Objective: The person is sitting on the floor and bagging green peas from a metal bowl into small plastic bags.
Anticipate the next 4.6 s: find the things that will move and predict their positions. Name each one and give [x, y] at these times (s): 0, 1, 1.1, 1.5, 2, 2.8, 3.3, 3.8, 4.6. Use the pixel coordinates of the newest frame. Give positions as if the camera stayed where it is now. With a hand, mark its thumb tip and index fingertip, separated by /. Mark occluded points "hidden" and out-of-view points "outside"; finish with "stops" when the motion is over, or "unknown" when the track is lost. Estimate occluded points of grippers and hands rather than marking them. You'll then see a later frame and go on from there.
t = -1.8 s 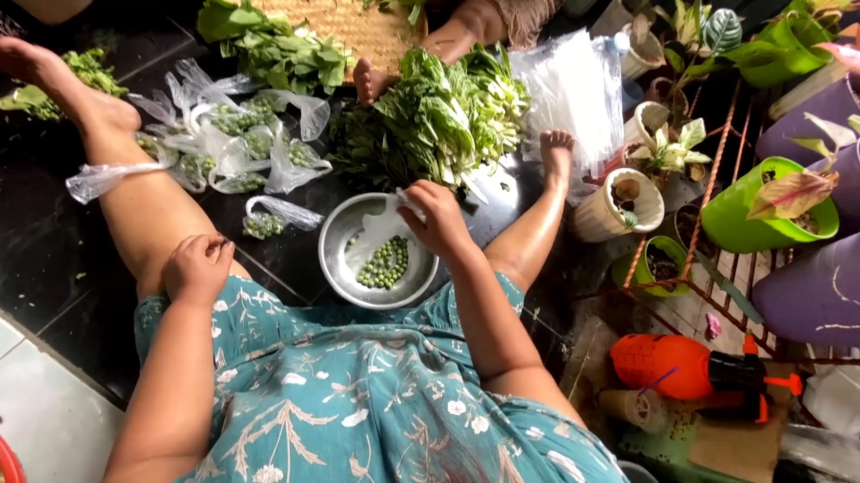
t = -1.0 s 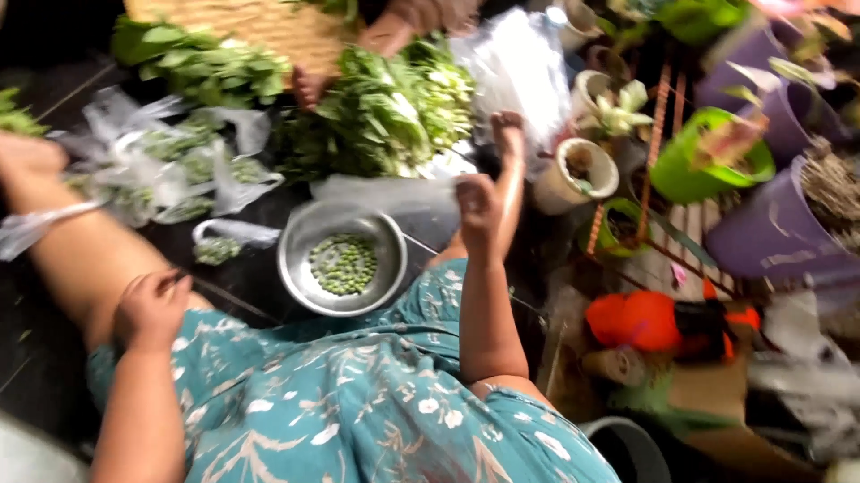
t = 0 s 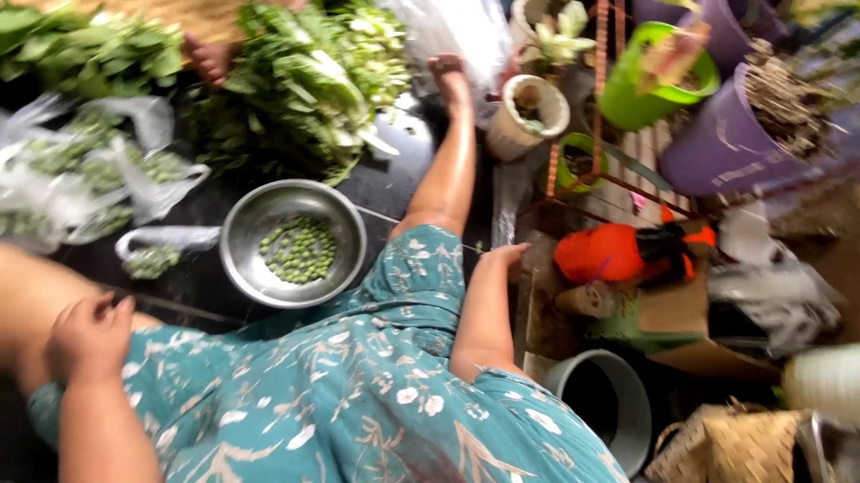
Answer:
small clear plastic pea bag: [161, 251] [161, 251] [161, 251] [162, 249] [163, 246] [123, 154] [141, 178] [190, 202] [115, 199]
left hand: [125, 302]/[109, 299] [218, 260]/[213, 255] [226, 266]/[218, 255] [167, 237]/[155, 221] [204, 171]/[201, 170] [79, 84]/[78, 79] [123, 116]/[109, 113] [116, 128]/[115, 146] [107, 134]/[95, 142]
right hand: [534, 247]/[529, 273] [378, 215]/[385, 187] [378, 216]/[384, 189] [379, 215]/[384, 191] [381, 213]/[383, 192] [367, 212]/[368, 194] [282, 244]/[268, 241] [247, 254]/[246, 238] [249, 287]/[254, 235]

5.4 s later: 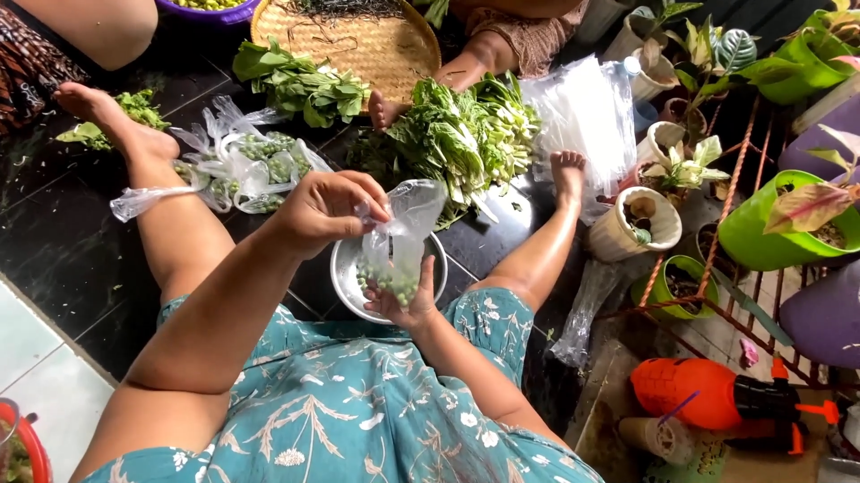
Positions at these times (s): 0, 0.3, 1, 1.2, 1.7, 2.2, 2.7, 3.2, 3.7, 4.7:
small clear plastic pea bag: [399, 244] [397, 262] [421, 266] [415, 274] [392, 266] [388, 277] [380, 293] [380, 294] [381, 289] [377, 282]
left hand: [379, 230]/[381, 221] [389, 244]/[393, 235] [352, 261]/[354, 244] [351, 265]/[351, 259] [384, 279]/[393, 250] [377, 271]/[380, 267] [377, 282]/[381, 276] [378, 286]/[384, 280] [378, 279]/[384, 274] [382, 262]/[383, 253]
right hand: [438, 255]/[391, 267] [433, 254]/[363, 262] [486, 258]/[488, 261] [449, 258]/[463, 254] [393, 273]/[396, 252] [393, 275]/[401, 251] [383, 282]/[388, 279] [387, 280]/[387, 280] [388, 284]/[386, 279] [391, 268]/[398, 269]

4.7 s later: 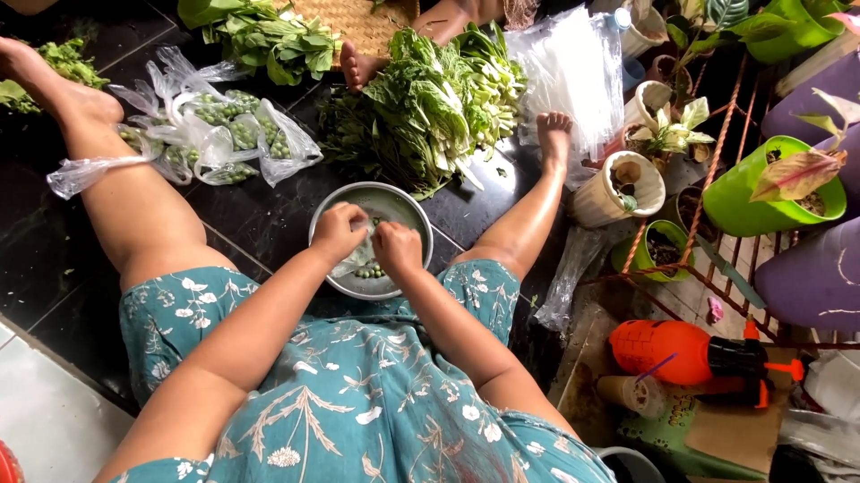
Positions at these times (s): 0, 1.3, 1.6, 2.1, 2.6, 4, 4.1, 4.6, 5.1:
small clear plastic pea bag: [359, 252] [376, 208] [382, 211] [487, 164] [573, 275] [551, 284] stops
left hand: [364, 231]/[365, 222] [217, 222]/[206, 221] [217, 221]/[206, 221] [219, 214]/[204, 212] [220, 216]/[205, 213] [231, 231]/[214, 222] [232, 230]/[215, 222] [232, 233]/[214, 223] [265, 174]/[247, 148]
right hand: [374, 237]/[381, 238] [404, 187]/[408, 184] [416, 186]/[417, 181] [578, 192]/[576, 184] [560, 317]/[565, 315] [416, 262]/[413, 257] stops

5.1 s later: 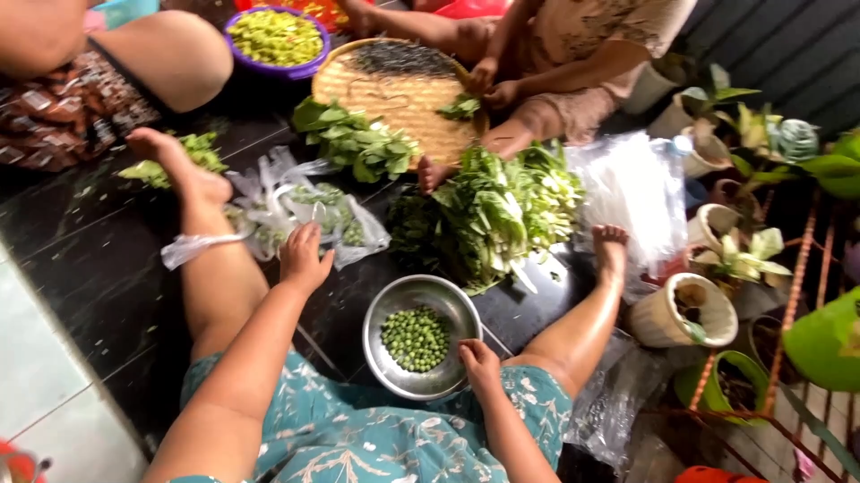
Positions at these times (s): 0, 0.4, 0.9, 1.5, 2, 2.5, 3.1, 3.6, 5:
clear plastic pea bag: [336, 212] [336, 212] [344, 217] [342, 222] [311, 178] [340, 248] [374, 319] [397, 288] [382, 336]
left hand: [334, 253]/[322, 230] [392, 247]/[356, 233] [404, 227]/[358, 229] [372, 230]/[369, 232] [304, 140]/[299, 155] [349, 192]/[334, 202] [394, 302]/[367, 290] [394, 274]/[364, 263] [383, 317]/[381, 309]
right hand: [462, 347]/[459, 340] [463, 349]/[458, 344] [459, 351]/[453, 345] [464, 352]/[458, 348] [459, 348]/[453, 344] [453, 338]/[450, 334] [420, 317]/[405, 314] [434, 336]/[454, 335] [407, 339]/[394, 325]

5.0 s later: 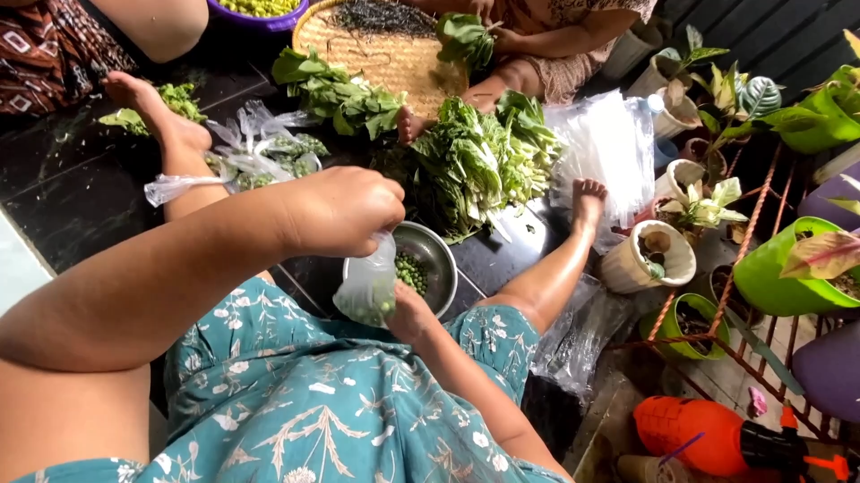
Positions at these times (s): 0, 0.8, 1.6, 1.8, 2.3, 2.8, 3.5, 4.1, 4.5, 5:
clear plastic pea bag: [368, 282] [384, 289] [439, 278] [430, 278] [394, 289] [405, 295] [402, 298] [402, 290] [400, 292] [394, 289]
left hand: [373, 241]/[371, 234] [405, 237]/[400, 223] [343, 273]/[342, 250] [332, 307]/[330, 291] [356, 303]/[358, 279] [407, 281]/[422, 261] [403, 286]/[400, 281] [406, 282]/[402, 280] [400, 286]/[396, 285] [358, 268]/[356, 256]
right hand: [393, 284]/[379, 272] [415, 282]/[356, 265] [468, 290]/[487, 268] [449, 286]/[462, 253] [407, 295]/[411, 255] [417, 294]/[417, 269] [417, 296]/[413, 282] [409, 299]/[414, 284] [407, 301]/[410, 295] [414, 289]/[417, 292]

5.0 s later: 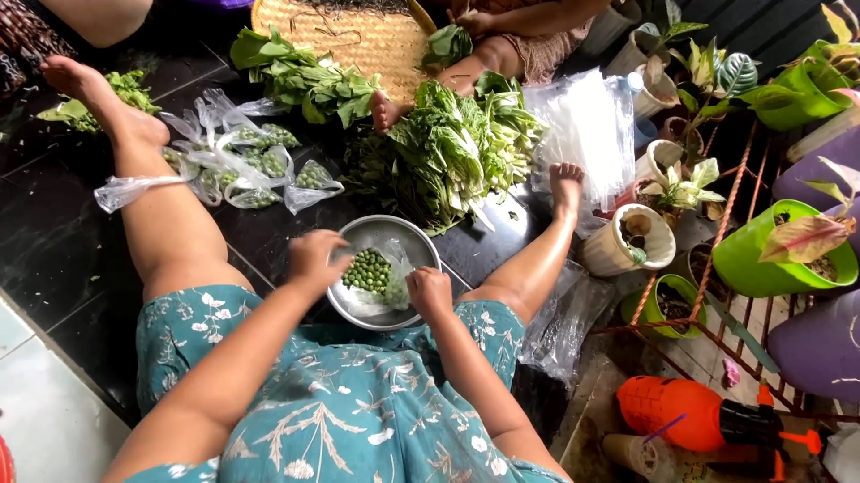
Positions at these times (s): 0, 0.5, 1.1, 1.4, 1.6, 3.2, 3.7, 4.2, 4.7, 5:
clear plastic pea bag: [387, 279] [380, 253] [376, 245] [383, 245] [389, 242] [603, 300] [594, 310] [569, 312] stops
left hand: [349, 258]/[346, 246] [201, 237]/[176, 231] [215, 236]/[201, 235] [214, 237]/[201, 233] [214, 236]/[201, 232] [220, 213]/[205, 235] unknown
right hand: [407, 279]/[410, 281] [413, 244]/[417, 248] [414, 231]/[416, 229] [416, 227]/[418, 223] [417, 226]/[418, 221] [617, 353]/[620, 354] [568, 354]/[579, 356] [561, 320]/[598, 336] [485, 288]/[498, 274] [488, 291]/[497, 279]

